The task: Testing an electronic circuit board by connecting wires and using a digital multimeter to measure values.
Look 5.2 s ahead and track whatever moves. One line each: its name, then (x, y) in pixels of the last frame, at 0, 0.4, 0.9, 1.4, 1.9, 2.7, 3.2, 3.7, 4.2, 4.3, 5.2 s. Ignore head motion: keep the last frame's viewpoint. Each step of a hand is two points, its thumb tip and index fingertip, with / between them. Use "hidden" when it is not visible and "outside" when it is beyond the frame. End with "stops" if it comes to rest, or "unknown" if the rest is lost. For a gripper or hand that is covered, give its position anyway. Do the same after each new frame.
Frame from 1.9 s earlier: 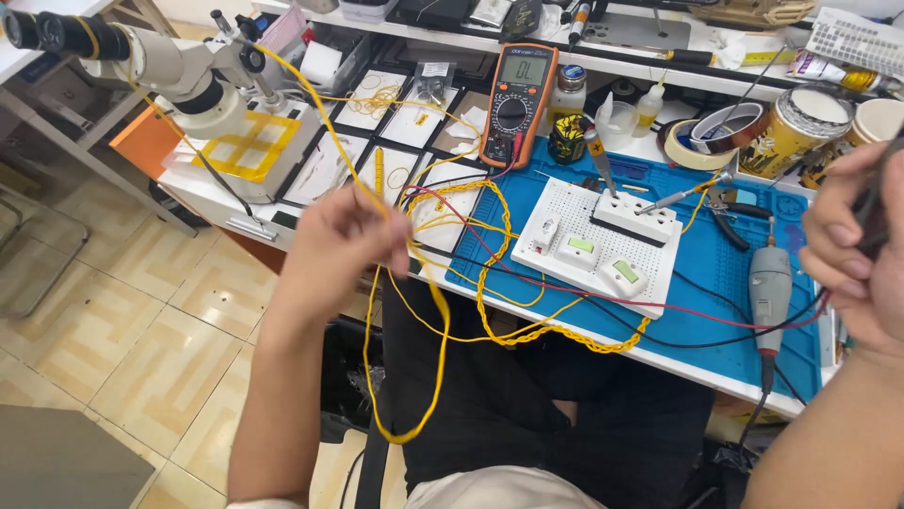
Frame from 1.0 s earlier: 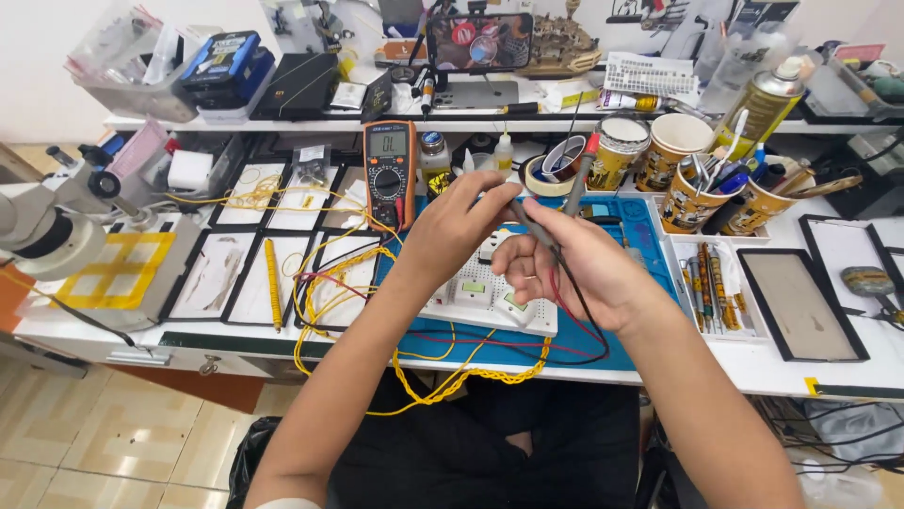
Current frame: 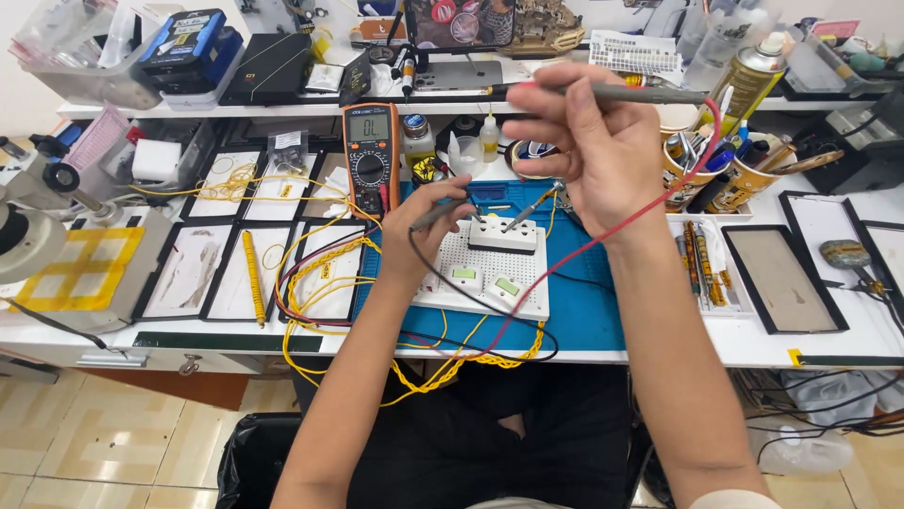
red-lead multimeter probe: (629, 95) (556, 177) (526, 183) (524, 193) (537, 191) stops
black-lead multimeter probe: (438, 213) (473, 209) (475, 205) (476, 207) (538, 203) stops
yellow wire-wound stick: (254, 276) (254, 276) (254, 276) (254, 276) (245, 277) (561, 407) (498, 322) (499, 399) (487, 356) (508, 388) (505, 271)
left hand: (469, 210)/(460, 198) (482, 225)/(479, 212) (482, 226)/(476, 210) (458, 229)/(456, 220) (273, 302)/(250, 306) (471, 417)/(460, 402) (444, 277)/(442, 256) (466, 345)/(456, 335) (465, 352)/(480, 339) (466, 328)/(481, 318) (459, 222)/(458, 212)
right hand: (574, 88)/(539, 78) (532, 172)/(517, 182) (504, 191)/(513, 200) (506, 221)/(516, 205) (606, 334)/(603, 304) (496, 389)/(483, 400) (482, 299)/(464, 293) (480, 357)/(467, 341) (478, 355)/(469, 342) (476, 333)/(466, 321) (463, 233)/(463, 226)

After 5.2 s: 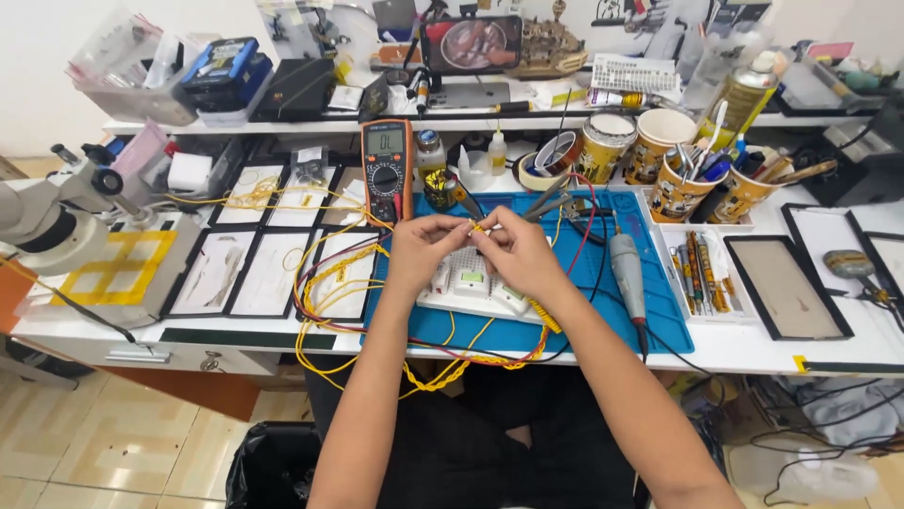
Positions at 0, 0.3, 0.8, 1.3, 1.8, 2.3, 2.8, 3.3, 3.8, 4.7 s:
yellow wire-wound stick: (514, 274) (514, 271) (509, 273) (514, 271) (510, 267) (509, 262) (505, 258) (499, 259) (510, 256) (507, 249)
left hand: (471, 227)/(470, 218) (470, 223)/(472, 214) (467, 226)/(464, 222) (464, 222)/(468, 209) (468, 226)/(463, 205) (470, 227)/(463, 208) (471, 228)/(449, 232) (462, 235)/(429, 223) (467, 222)/(459, 212) (463, 222)/(460, 200)
right hand: (474, 237)/(474, 231) (479, 233)/(478, 226) (475, 238)/(473, 227) (477, 235)/(477, 221) (477, 240)/(478, 223) (477, 238)/(477, 224) (477, 241)/(476, 229) (476, 243)/(471, 232) (479, 236)/(476, 220) (474, 237)/(467, 213)

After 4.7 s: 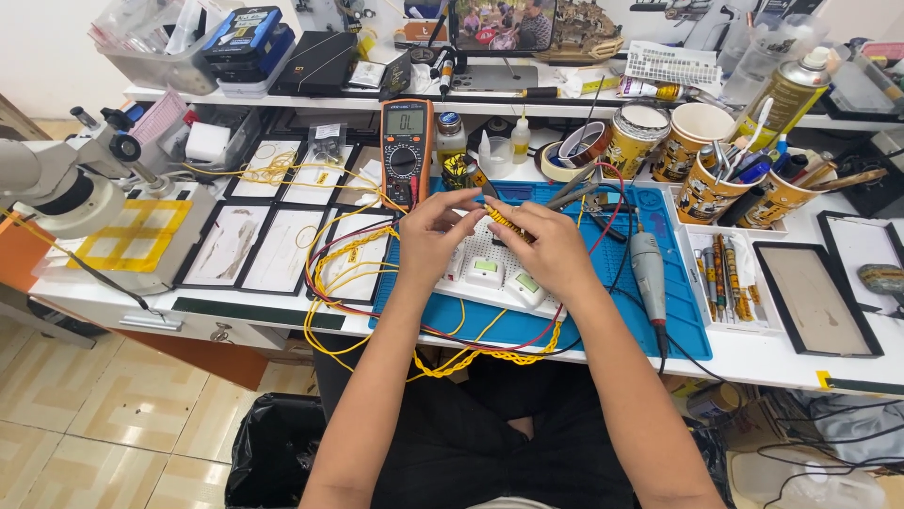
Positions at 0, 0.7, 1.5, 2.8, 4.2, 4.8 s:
left hand: (483, 212)/(482, 189) (485, 223)/(494, 215) (481, 224)/(486, 221) (477, 221)/(492, 211) (474, 215)/(477, 210) (484, 224)/(487, 196)
right hand: (494, 228)/(488, 203) (507, 233)/(495, 216) (495, 232)/(487, 217) (504, 230)/(494, 215) (497, 223)/(485, 227) (510, 216)/(490, 218)

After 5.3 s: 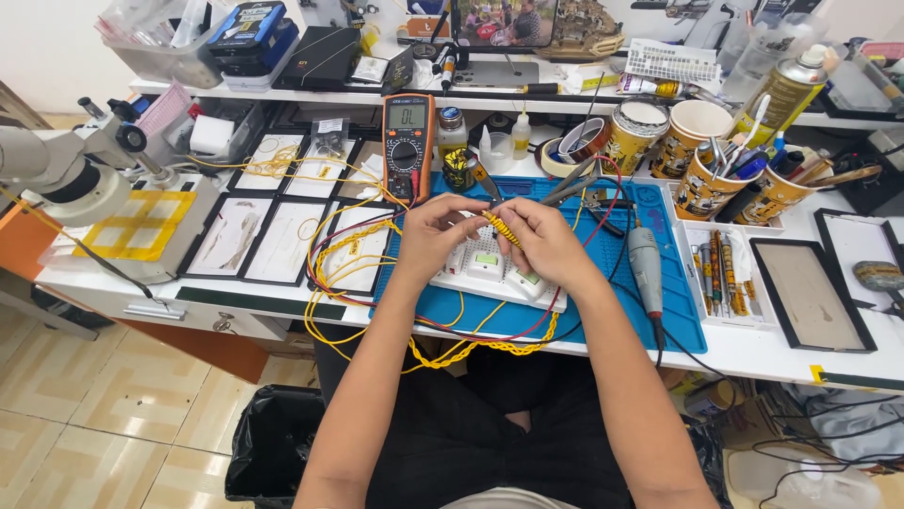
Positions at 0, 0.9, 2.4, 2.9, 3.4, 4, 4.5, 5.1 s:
left hand: (488, 220)/(487, 202) (485, 207)/(486, 202) (479, 215)/(478, 220) (466, 201)/(466, 218) (479, 210)/(475, 228) (472, 201)/(469, 204) (469, 218)/(455, 198) (482, 214)/(480, 211)

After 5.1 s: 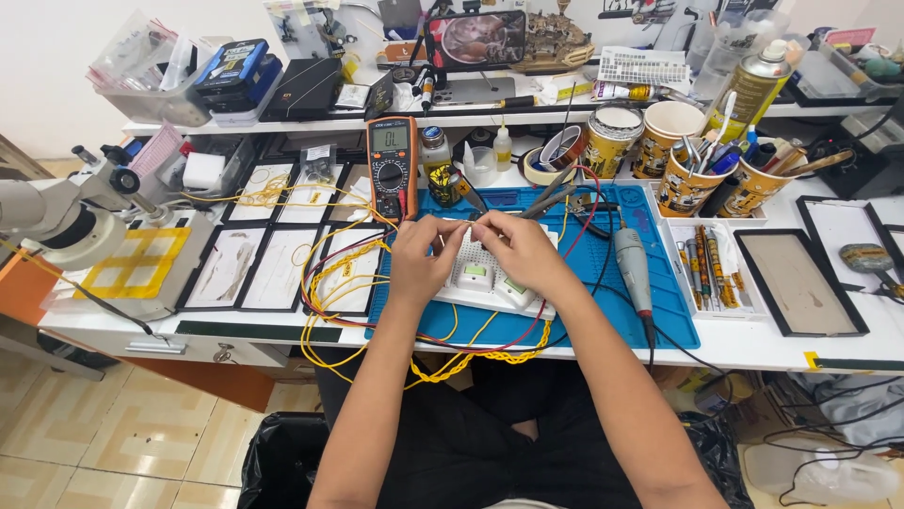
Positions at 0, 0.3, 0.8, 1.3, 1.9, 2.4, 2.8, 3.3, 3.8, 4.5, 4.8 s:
yellow wire-wound stick: (500, 240) (498, 247) (508, 243) (501, 246) (515, 246) stops
left hand: (465, 228)/(464, 225) (439, 214)/(442, 214) (468, 237)/(464, 219) (443, 214)/(441, 216) (469, 236)/(468, 228) (475, 247)/(470, 213) (428, 211)/(429, 206) (462, 230)/(463, 224) (455, 227)/(458, 217) (459, 231)/(464, 226) (435, 217)/(439, 208)

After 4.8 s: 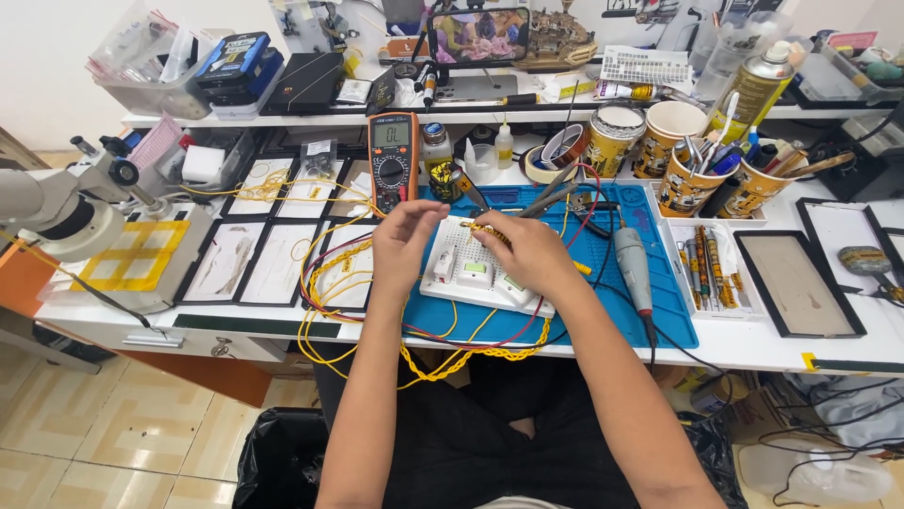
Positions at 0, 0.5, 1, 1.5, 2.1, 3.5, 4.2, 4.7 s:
left hand: (437, 213)/(442, 204) (466, 234)/(465, 223) (465, 238)/(469, 226) (469, 242)/(469, 223) (466, 236)/(467, 226) (468, 243)/(470, 229) (463, 231)/(466, 220) (465, 239)/(460, 211)
right hand: (481, 234)/(472, 228) (477, 239)/(469, 234) (476, 233)/(472, 246) (478, 233)/(475, 245) (475, 233)/(474, 249) (474, 245)/(474, 250) (477, 241)/(479, 246) (470, 241)/(467, 229)

